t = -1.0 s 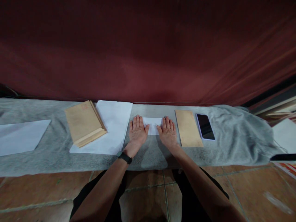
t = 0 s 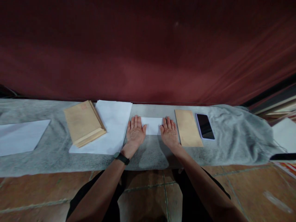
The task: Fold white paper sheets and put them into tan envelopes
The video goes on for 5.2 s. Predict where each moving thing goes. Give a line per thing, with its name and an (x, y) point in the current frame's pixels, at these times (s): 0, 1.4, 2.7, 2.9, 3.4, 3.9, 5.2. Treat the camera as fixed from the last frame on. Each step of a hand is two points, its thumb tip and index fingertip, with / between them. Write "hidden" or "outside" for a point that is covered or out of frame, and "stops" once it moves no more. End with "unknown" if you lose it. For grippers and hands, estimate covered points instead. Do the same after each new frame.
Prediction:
folded white paper sheet: (152, 126) (151, 127) (153, 126) (153, 126) (153, 128) (147, 127) (150, 132)
left hand: (145, 126)/(139, 118) (150, 139)/(151, 128) (144, 125)/(143, 117) (144, 126)/(143, 117) (144, 123)/(143, 114) (139, 118)/(138, 116) (141, 126)/(146, 118)
right hand: (161, 127)/(164, 119) (152, 139)/(153, 128) (162, 125)/(161, 117) (160, 125)/(158, 117) (163, 121)/(158, 121) (160, 128)/(156, 129) (154, 137)/(155, 127)

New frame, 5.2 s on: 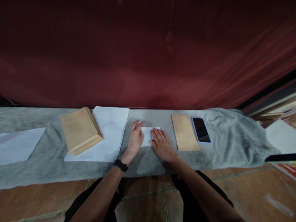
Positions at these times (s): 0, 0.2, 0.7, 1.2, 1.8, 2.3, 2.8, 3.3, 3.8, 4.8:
left hand: (139, 131)/(143, 123) (138, 131)/(142, 124) (154, 139)/(150, 130) (151, 142)/(144, 131) stops
right hand: (152, 142)/(152, 132) (152, 142)/(152, 132) (154, 142)/(152, 132) (155, 141)/(156, 131) (154, 140)/(155, 131) (153, 142)/(153, 133) (155, 141)/(155, 132) (155, 141)/(156, 132) (153, 144)/(152, 139) (154, 145)/(153, 138)

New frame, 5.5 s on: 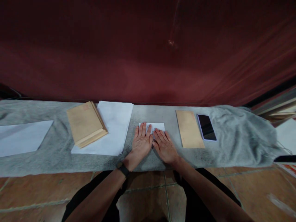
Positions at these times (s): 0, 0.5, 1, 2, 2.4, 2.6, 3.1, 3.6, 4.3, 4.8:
left hand: (151, 136)/(150, 126) (152, 134)/(152, 124) (152, 136)/(146, 125) (147, 141)/(146, 131) (147, 139)/(146, 129) (153, 136)/(151, 127) (151, 132)/(148, 123) (149, 134)/(143, 124) (150, 137)/(151, 127) (149, 134)/(145, 125)
right hand: (154, 143)/(153, 133) (156, 136)/(158, 126) (159, 137)/(162, 126) (160, 136)/(164, 127) (160, 136)/(164, 127) (161, 136)/(164, 126) (156, 134)/(157, 125) (159, 134)/(162, 125) (154, 138)/(154, 128) unknown

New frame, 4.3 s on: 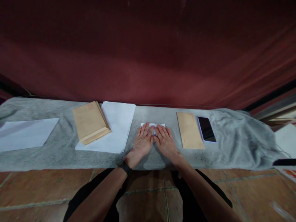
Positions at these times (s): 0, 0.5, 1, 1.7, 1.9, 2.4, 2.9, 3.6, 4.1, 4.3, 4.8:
left hand: (151, 136)/(152, 127) (151, 134)/(147, 125) (154, 136)/(153, 127) (153, 134)/(150, 125) (153, 135)/(148, 125) (151, 137)/(144, 126) (146, 137)/(143, 127) (152, 140)/(152, 130) (151, 140)/(149, 128) (150, 139)/(146, 128) (146, 139)/(140, 129)

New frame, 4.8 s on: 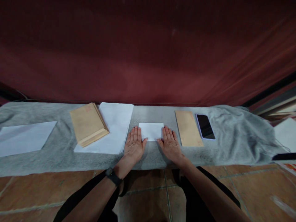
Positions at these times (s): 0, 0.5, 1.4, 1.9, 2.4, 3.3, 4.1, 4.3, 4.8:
left hand: (145, 139)/(139, 129) (151, 138)/(149, 128) (150, 133)/(149, 124) (147, 134)/(142, 125) (144, 136)/(139, 127) (153, 146)/(154, 135) (154, 152)/(144, 136) (154, 148)/(146, 134) (151, 135)/(150, 126)
right hand: (159, 140)/(163, 129) (159, 140)/(163, 129) (155, 135)/(157, 126) (158, 136)/(162, 126) (159, 137)/(164, 126) (154, 142)/(154, 131) (161, 145)/(164, 132) (161, 142)/(163, 129) (154, 134)/(155, 125)

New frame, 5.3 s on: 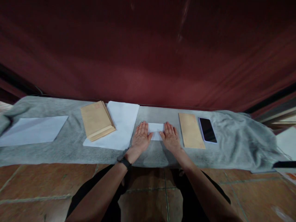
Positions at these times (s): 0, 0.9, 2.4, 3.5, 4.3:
left hand: (151, 133)/(146, 124) (147, 140)/(152, 134) (146, 128)/(150, 122) (155, 135)/(157, 125) (157, 137)/(151, 127)
right hand: (161, 133)/(165, 124) (162, 142)/(161, 131) (166, 127)/(166, 123) (156, 131)/(155, 124) (162, 134)/(166, 125)

